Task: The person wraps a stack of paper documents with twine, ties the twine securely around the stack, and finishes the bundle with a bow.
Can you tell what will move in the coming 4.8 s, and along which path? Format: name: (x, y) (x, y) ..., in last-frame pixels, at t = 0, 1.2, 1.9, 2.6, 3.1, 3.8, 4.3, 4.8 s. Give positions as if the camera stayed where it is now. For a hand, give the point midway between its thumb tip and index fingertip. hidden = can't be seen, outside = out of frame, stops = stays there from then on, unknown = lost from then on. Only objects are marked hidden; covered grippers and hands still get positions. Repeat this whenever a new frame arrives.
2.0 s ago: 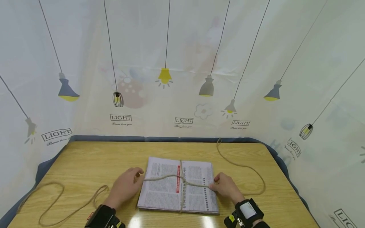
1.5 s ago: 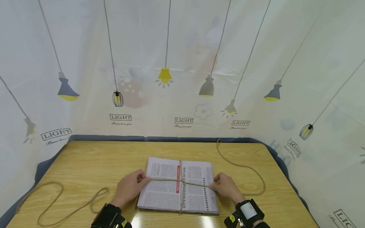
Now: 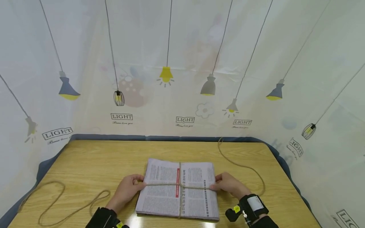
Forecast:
stack of printed papers: (179, 188) (181, 191) (180, 184) (183, 166) (180, 180) (180, 188) stops
brown twine: (181, 185) (183, 190) (182, 183) (184, 166) (181, 180) (180, 188) stops
left hand: (148, 178) (150, 181) (149, 175) (145, 158) (147, 171) (150, 183) (148, 182) (145, 183)
right hand: (210, 181) (209, 180) (211, 176) (210, 162) (211, 171) (210, 179) (213, 182) (215, 182)

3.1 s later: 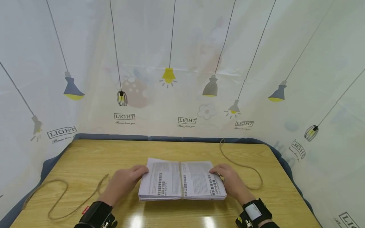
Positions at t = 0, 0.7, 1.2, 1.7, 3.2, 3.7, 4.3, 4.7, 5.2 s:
stack of printed papers: (182, 180) (181, 188) stops
brown twine: (182, 181) (181, 188) stops
left hand: (148, 171) (151, 182) (150, 181) (147, 183) (127, 181) (130, 178) (127, 182) (127, 180) (128, 168)
right hand: (212, 172) (211, 180) (214, 182) (217, 183) (222, 179) stops

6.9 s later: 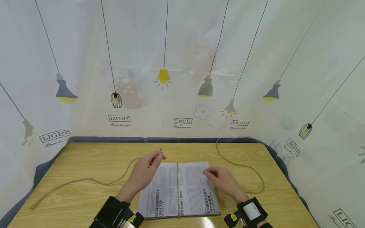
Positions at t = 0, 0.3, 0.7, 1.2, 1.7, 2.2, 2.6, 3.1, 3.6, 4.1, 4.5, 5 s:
brown twine: (178, 186) (178, 184) (181, 177) (183, 177) (185, 180) (182, 181) (180, 181) stops
left hand: (166, 155) (176, 163) (185, 176) (187, 181) (185, 181) (183, 180) (181, 181) (178, 180) (178, 180) (169, 179) stops
right hand: (203, 169) (191, 165) (188, 165) (182, 170) (190, 161) (202, 155) (211, 150) (228, 145) (244, 140) (250, 146) (244, 160) (250, 165)

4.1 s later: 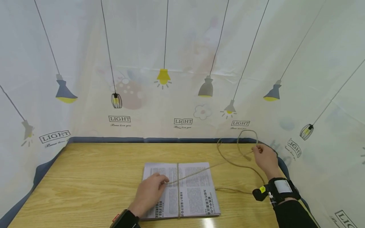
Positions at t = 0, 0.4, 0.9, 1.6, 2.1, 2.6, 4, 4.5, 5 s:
left hand: (169, 180) (167, 183) (168, 181) (167, 179) (166, 179) (167, 179) (165, 179) (165, 178) (167, 172)
right hand: (250, 146) (244, 160) (251, 166) (257, 175) (258, 165) (266, 146) (250, 140) (232, 139) (219, 139)

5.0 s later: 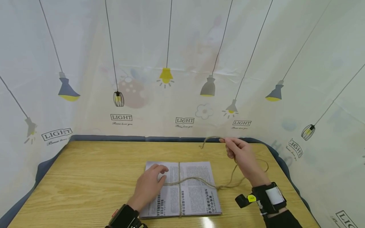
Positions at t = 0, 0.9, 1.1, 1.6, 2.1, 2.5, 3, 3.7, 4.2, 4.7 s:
left hand: (169, 171) (183, 155) (182, 157) (174, 154) (168, 154) (166, 156) (164, 157) (163, 162) (168, 170) (172, 171)
right hand: (221, 139) (199, 150) (198, 152) (193, 156) (188, 176) (182, 202) (181, 197) (179, 195) stops

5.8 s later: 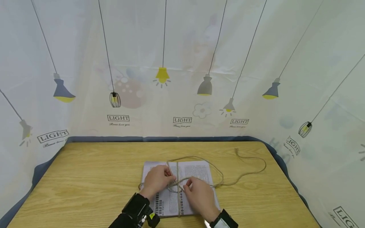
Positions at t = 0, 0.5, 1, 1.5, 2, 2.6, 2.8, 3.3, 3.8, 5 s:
brown twine: (179, 182) (178, 183) (178, 183) (179, 182) (182, 182) (179, 180) (178, 176) (178, 173) (178, 175) (179, 171)
left hand: (175, 175) (174, 172) (172, 171) (178, 176) (186, 186) (181, 181) (177, 178) (160, 176) (142, 181) (152, 212)
right hand: (185, 184) (187, 186) (194, 186) (194, 186) (190, 186) (224, 174) (221, 179) (223, 179) (230, 174) (207, 163)

